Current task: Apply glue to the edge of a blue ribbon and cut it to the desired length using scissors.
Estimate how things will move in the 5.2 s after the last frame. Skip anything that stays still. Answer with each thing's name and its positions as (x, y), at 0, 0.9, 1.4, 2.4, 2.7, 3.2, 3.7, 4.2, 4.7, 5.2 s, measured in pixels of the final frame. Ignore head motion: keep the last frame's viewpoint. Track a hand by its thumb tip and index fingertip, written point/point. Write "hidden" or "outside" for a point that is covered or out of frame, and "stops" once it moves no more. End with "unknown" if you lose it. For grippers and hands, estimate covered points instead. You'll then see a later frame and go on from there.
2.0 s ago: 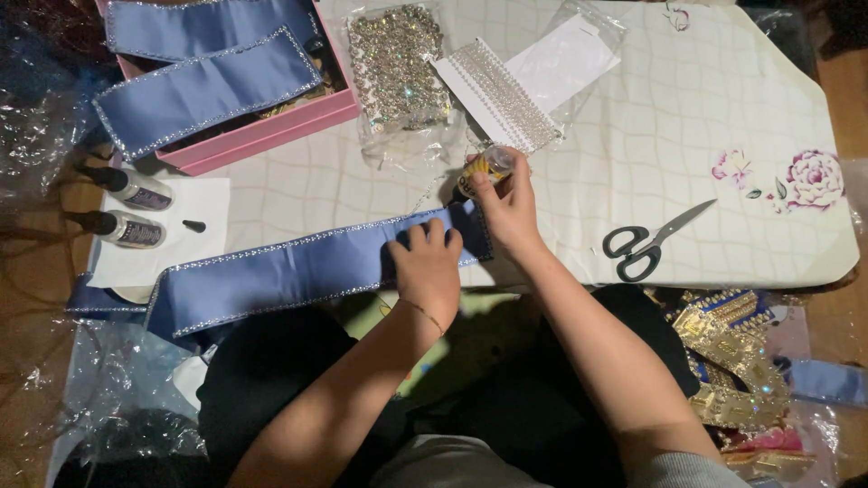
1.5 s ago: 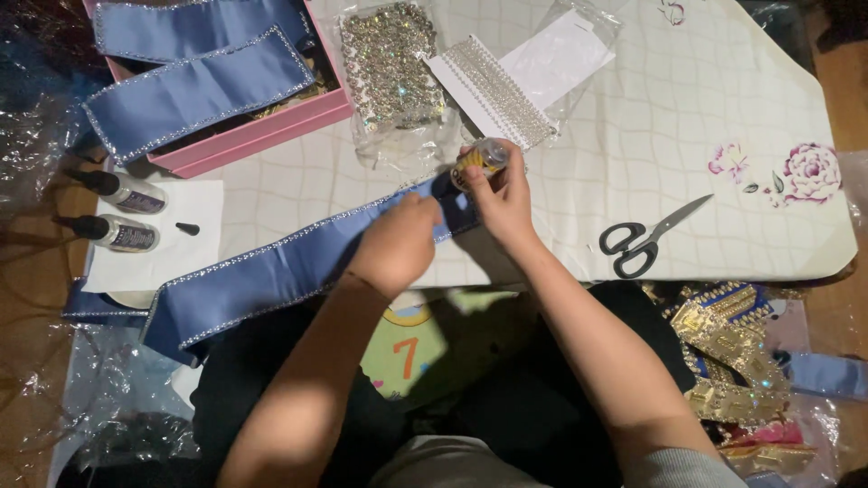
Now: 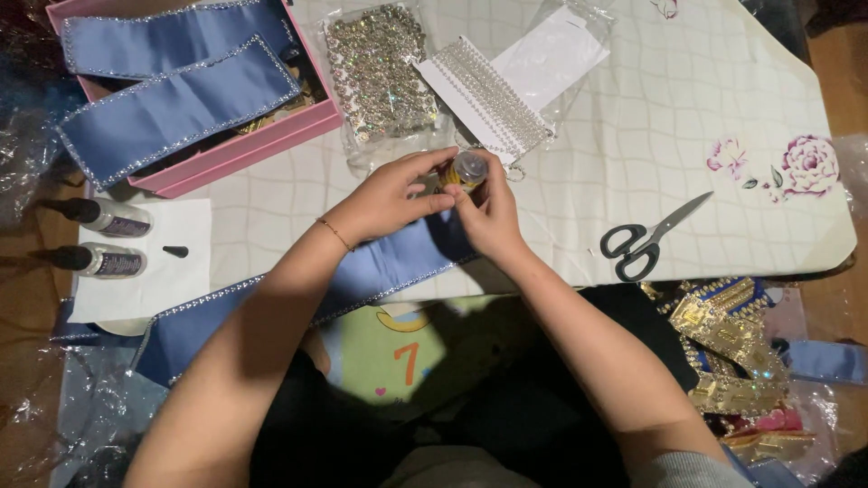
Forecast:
glue bottle with yellow label: (462, 172) (465, 167) (467, 166) (461, 170) (464, 167) (472, 163) (470, 165) (481, 160) (480, 160) (465, 168)
blue satin ribbon with rhinestone edging: (332, 281) (332, 281) (332, 281) (313, 284) (311, 284) (309, 281) stops
left hand: (454, 204)/(454, 149) (461, 192)/(461, 148) (461, 190)/(461, 147) (431, 272)/(428, 241) (422, 272)/(424, 240) (420, 273)/(424, 242) (418, 278)/(424, 247) (420, 275)/(423, 248) (422, 271)/(424, 247) (424, 267)/(423, 249)
right hand: (444, 186)/(463, 154) (448, 179)/(467, 150) (450, 179)/(469, 149) (444, 179)/(464, 150) (448, 178)/(468, 148) (455, 173)/(478, 143) (451, 174)/(474, 144) (460, 168)/(485, 139) (460, 167)/(486, 140) (448, 177)/(469, 148)

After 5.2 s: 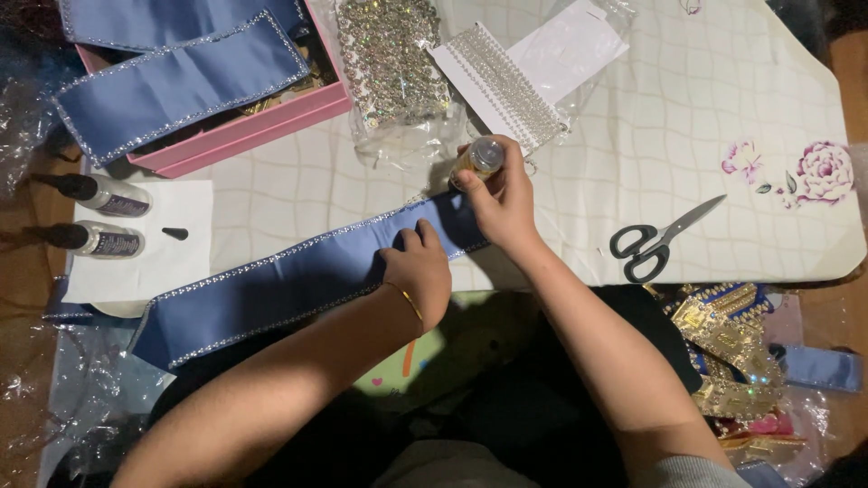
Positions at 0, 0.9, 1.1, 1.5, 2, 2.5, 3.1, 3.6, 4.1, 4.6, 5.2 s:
glue bottle with yellow label: (477, 161) (488, 152) (460, 159) (438, 167) (301, 147) stops
blue satin ribbon with rhinestone edging: (312, 275) (238, 338) (238, 338) (238, 338) (238, 338) (287, 298) (276, 303) (275, 287) (277, 276) stops
thin rhinestone chain: hidden (437, 178) (438, 178) (438, 177) (439, 175) (441, 177) (437, 179) (436, 177) (462, 191) (457, 199) (447, 204)
left hand: (429, 261)/(429, 242) (428, 216)/(426, 175) (451, 206)/(442, 138) (443, 202)/(436, 121) (321, 171)/(278, 108) (348, 211)/(309, 166) (401, 265)/(372, 217) (408, 261)/(378, 226) stops
right hand: (459, 170)/(482, 140) (529, 134)/(501, 139) (498, 134)/(448, 153) (472, 143)/(408, 177) (450, 181)/(447, 175) (464, 206)/(478, 196) (460, 217)/(467, 201) (452, 178)/(454, 172) (466, 196)/(467, 187) (457, 206)/(458, 198) (447, 216)/(440, 202)

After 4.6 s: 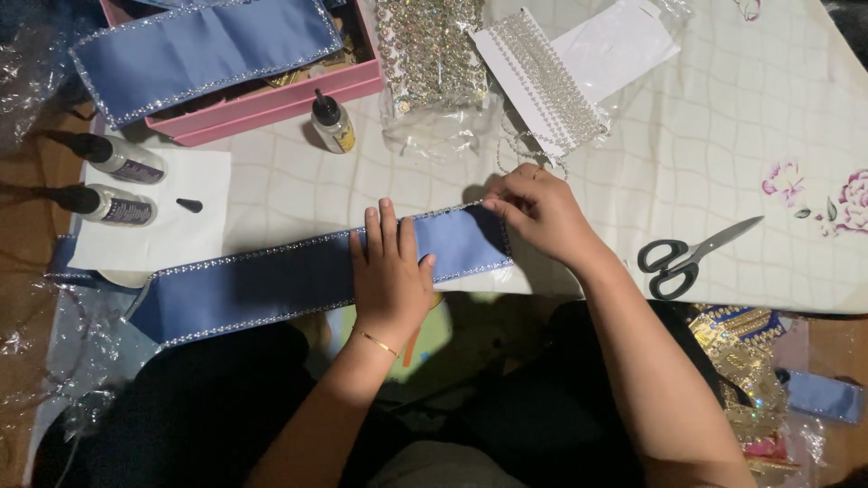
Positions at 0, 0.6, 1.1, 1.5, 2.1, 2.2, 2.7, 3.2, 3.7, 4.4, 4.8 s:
blue satin ribbon with rhinestone edging: (321, 272) (318, 271) (318, 272) (319, 271) (322, 269) (324, 270) (323, 270) (326, 270) (328, 270) (334, 268) (337, 265)
thin rhinestone chain: (491, 199) (481, 205) (481, 207) (479, 209) (473, 205) (472, 204) (466, 205) (455, 207) (454, 210) (467, 206) (470, 206)
right hand: (490, 207)/(492, 199) (479, 216)/(474, 201) (470, 216)/(474, 209) (474, 222)/(471, 207) (477, 212)/(481, 210) (478, 213)/(482, 213) (462, 215)/(468, 205) (458, 212)/(463, 212) (454, 210)/(468, 217) (471, 208)/(498, 214) (475, 209)/(496, 209)

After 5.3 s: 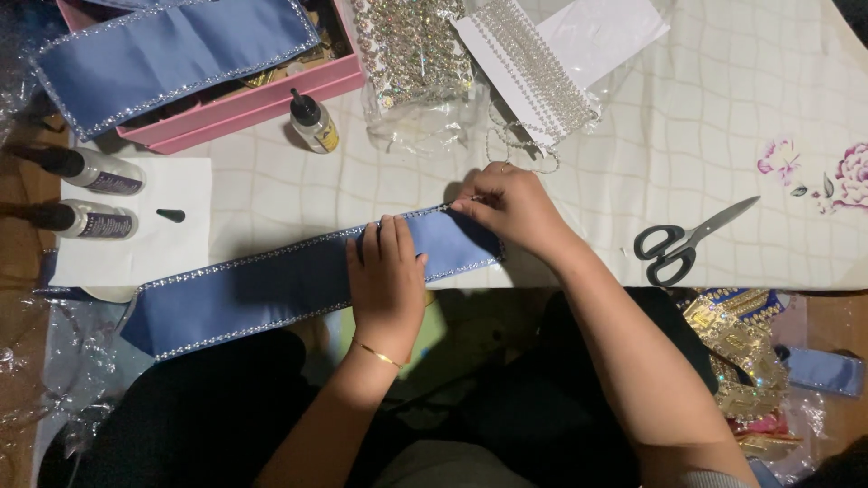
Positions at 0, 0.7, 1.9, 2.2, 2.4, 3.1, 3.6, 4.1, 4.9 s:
blue satin ribbon with rhinestone edging: (312, 274) (313, 274) (315, 284) (302, 279) (305, 284) (308, 289) (295, 289) (341, 283) (339, 275)
left hand: (424, 257)/(398, 216) (414, 254)/(398, 220) (390, 254)/(403, 226) (379, 252)/(389, 220) (379, 257)/(389, 214) (374, 274)/(388, 211) (378, 247)/(424, 198) (407, 212)/(420, 183) (421, 215)/(421, 168)

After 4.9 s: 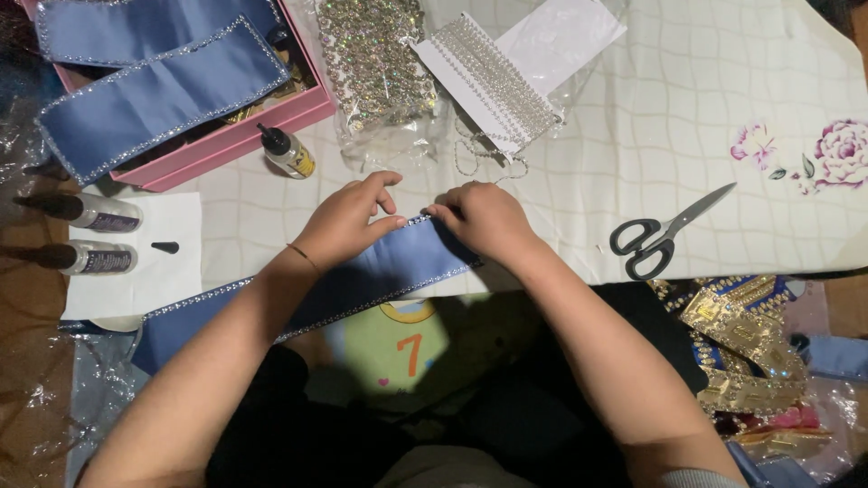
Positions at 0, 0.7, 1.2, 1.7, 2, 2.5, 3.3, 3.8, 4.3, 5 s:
thin rhinestone chain: (429, 211) (427, 213) (427, 215) (455, 213) (453, 209) (453, 205) (444, 207) (444, 208) (447, 206) (452, 206)
right hand: (433, 209)/(450, 216) (434, 208)/(446, 212) (433, 213)/(454, 212) (470, 223)/(458, 194) (465, 217)/(462, 205) (461, 204)/(470, 209) (450, 205)/(451, 206) (446, 218)/(446, 209) (457, 210)/(464, 209) (458, 213)/(471, 213)

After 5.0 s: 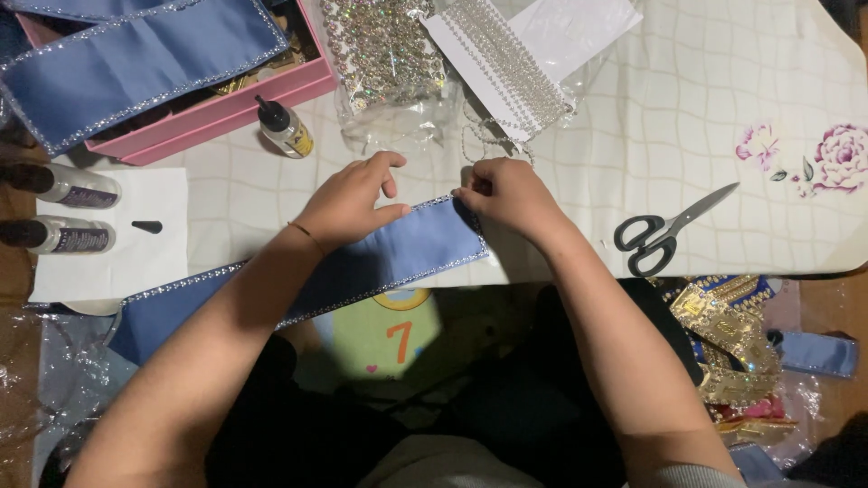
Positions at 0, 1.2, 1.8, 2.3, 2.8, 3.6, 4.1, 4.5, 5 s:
blue satin ribbon with rhinestone edging: (325, 275) (326, 274) (324, 275) (323, 276) (318, 274) (340, 274) (301, 280) stops
left hand: (399, 212)/(398, 164) (399, 211)/(398, 162) (397, 212)/(396, 165) (397, 212)/(396, 165) (391, 200)/(393, 162) (416, 201)/(391, 164) (489, 279)/(465, 223) (460, 239)/(450, 205) (451, 243)/(457, 207)

